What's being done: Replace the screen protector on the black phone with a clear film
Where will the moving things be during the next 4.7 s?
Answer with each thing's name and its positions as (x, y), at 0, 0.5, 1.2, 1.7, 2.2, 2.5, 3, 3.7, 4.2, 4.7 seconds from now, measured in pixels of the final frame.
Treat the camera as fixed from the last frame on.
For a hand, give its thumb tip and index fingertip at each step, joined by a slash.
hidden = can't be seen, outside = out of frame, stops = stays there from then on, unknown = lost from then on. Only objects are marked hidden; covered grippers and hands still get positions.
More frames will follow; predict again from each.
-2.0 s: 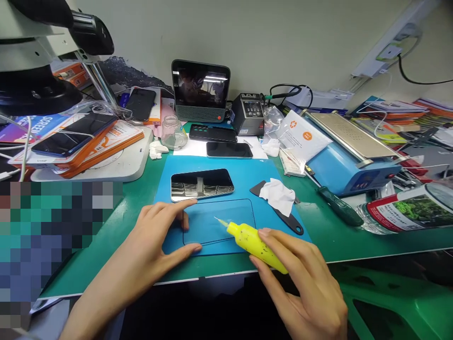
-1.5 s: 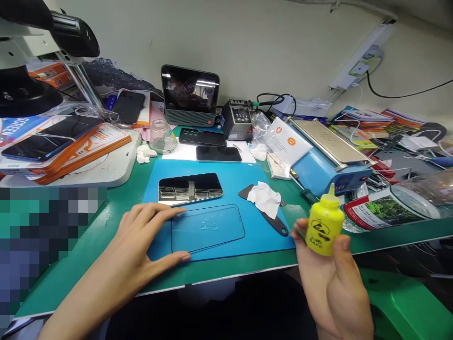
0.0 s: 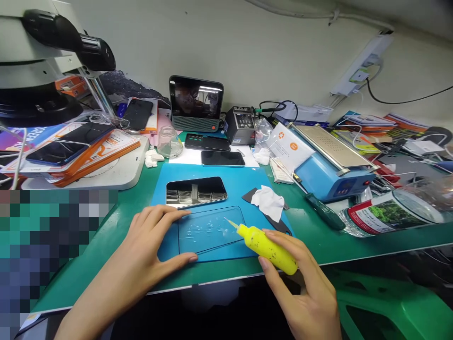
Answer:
yellow squeeze bottle: (268, 249) (294, 240) (324, 212) (319, 208) stops
white cleaning cloth: (268, 202) (268, 202) (268, 202) (263, 201) (256, 202) (240, 211) (228, 215) (226, 215) (226, 220) (226, 221)
left hand: (193, 251)/(189, 215) (191, 251)/(188, 216) (190, 249)/(187, 217) (188, 245)/(188, 211) (190, 246)/(190, 211) (192, 253)/(192, 216) (192, 253)/(191, 215) (191, 251)/(190, 218) (191, 252)/(192, 215) (195, 251)/(201, 215)
right hand: (264, 257)/(265, 237) (295, 248)/(295, 223) (311, 214)/(336, 200) (276, 203)/(271, 187) (266, 200)/(264, 198) (248, 219)/(237, 202) (239, 218)/(231, 218) (233, 229)/(223, 216) (234, 229)/(226, 224) (233, 225)/(226, 227)

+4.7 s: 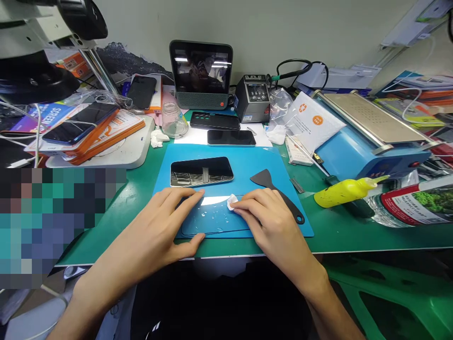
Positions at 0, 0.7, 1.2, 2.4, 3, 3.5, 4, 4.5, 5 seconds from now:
white cleaning cloth: (232, 202) (234, 207) (236, 223) (223, 222) (212, 202) (224, 199) (210, 209) (220, 216) (247, 236)
left hand: (199, 229)/(205, 195) (213, 228)/(214, 189) (212, 228)/(213, 191) (211, 226)/(208, 184) (210, 225)/(207, 181) (211, 226)/(208, 183) (208, 224)/(206, 180) (210, 225)/(206, 181) (204, 233)/(206, 203)
right hand: (238, 206)/(231, 208) (242, 214)/(232, 211) (249, 229)/(234, 225) (234, 229)/(222, 224) (220, 212)/(207, 209) (234, 206)/(220, 203) (221, 221)/(208, 214) (234, 223)/(217, 214) (256, 233)/(255, 224)

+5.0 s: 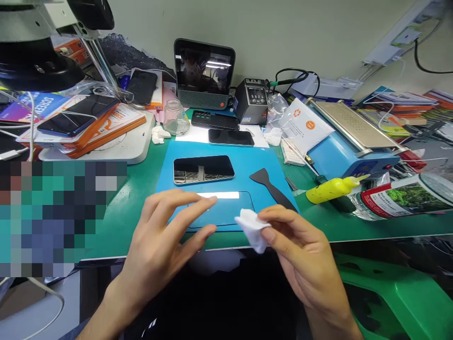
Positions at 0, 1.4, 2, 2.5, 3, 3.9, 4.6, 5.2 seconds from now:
white cleaning cloth: (253, 229) (278, 328) outside outside outside outside outside outside
right hand: (262, 225)/(262, 216) outside/(253, 301) (291, 332)/(268, 321) (291, 326)/(260, 302) outside outside outside outside

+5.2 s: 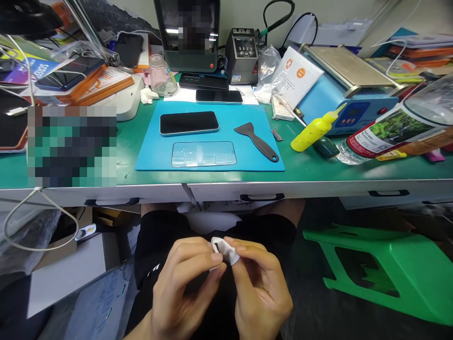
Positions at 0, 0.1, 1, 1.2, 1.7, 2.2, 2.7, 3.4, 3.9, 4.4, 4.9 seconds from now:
white cleaning cloth: (224, 250) (224, 253) (212, 231) (217, 210) (216, 130) (204, 139) (206, 143) (208, 157) (211, 128) (190, 146) (194, 154)
left hand: (215, 263)/(221, 255) (218, 266)/(222, 254) (203, 228)/(203, 235) (197, 214)/(193, 212) (214, 168)/(205, 121) (210, 160)/(203, 118) (207, 152)/(204, 122) (204, 152)/(203, 126) (207, 171)/(197, 118) (197, 165)/(190, 119) (193, 167)/(191, 122)
right hand: (233, 257)/(234, 257) (234, 260)/(233, 258) (209, 230)/(209, 233) (221, 205)/(217, 208) (226, 134)/(215, 127) (211, 140)/(204, 139) (210, 150)/(203, 146) (210, 163)/(205, 165) (212, 127)/(209, 132) (194, 148)/(191, 148) (197, 158)/(192, 156)

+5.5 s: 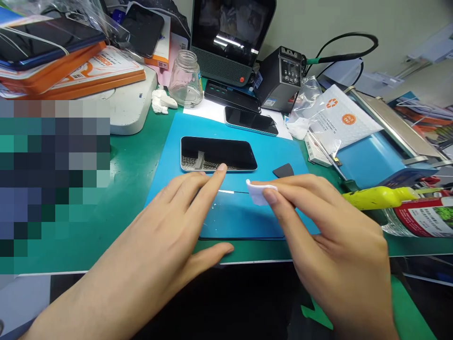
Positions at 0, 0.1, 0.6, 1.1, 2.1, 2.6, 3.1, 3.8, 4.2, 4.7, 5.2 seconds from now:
white cleaning cloth: (260, 192) (239, 190) (217, 197) (224, 219) (210, 198) (213, 228) (225, 186) (208, 216) (238, 211) (222, 197) (241, 232)
left hand: (224, 236)/(231, 171) (221, 231)/(227, 169) (214, 224)/(221, 162) (213, 225)/(219, 162) (208, 218)/(208, 152) (208, 221)/(211, 157) (215, 221)/(212, 154) (205, 218)/(209, 152) (214, 223)/(213, 156) (220, 223)/(219, 159) (224, 225)/(222, 161)
right hand: (266, 197)/(252, 195) (252, 197)/(240, 194) (222, 203)/(217, 199) (230, 233)/(218, 223) (210, 207)/(212, 208) (219, 244)/(210, 244) (233, 190)/(226, 194) (214, 232)/(206, 236) (244, 208)/(234, 214) (231, 205)/(225, 198) (255, 238)/(240, 237)

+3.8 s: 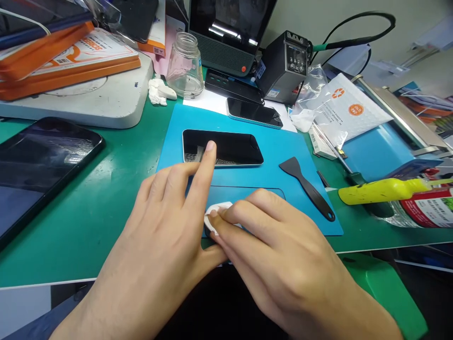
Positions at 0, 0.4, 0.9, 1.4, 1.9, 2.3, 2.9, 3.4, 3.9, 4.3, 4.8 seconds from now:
white cleaning cloth: (216, 215) (251, 210) (230, 194) (253, 232) (296, 191) (264, 196) (285, 189) (305, 183) (271, 188) (251, 198) (257, 229)
left hand: (212, 217)/(217, 145) (221, 222)/(220, 151) (228, 221)/(227, 153) (233, 224)/(230, 155) (277, 235)/(276, 165) (264, 233)/(269, 162) (255, 226)/(270, 167) (267, 239)/(269, 162) (251, 237)/(252, 164) (250, 231)/(247, 159) (251, 230)/(249, 161)
right hand: (224, 232)/(215, 237) (258, 206)/(247, 213) (240, 203)/(233, 195) (269, 238)/(251, 237) (306, 194)/(294, 188) (284, 204)/(263, 199) unknown

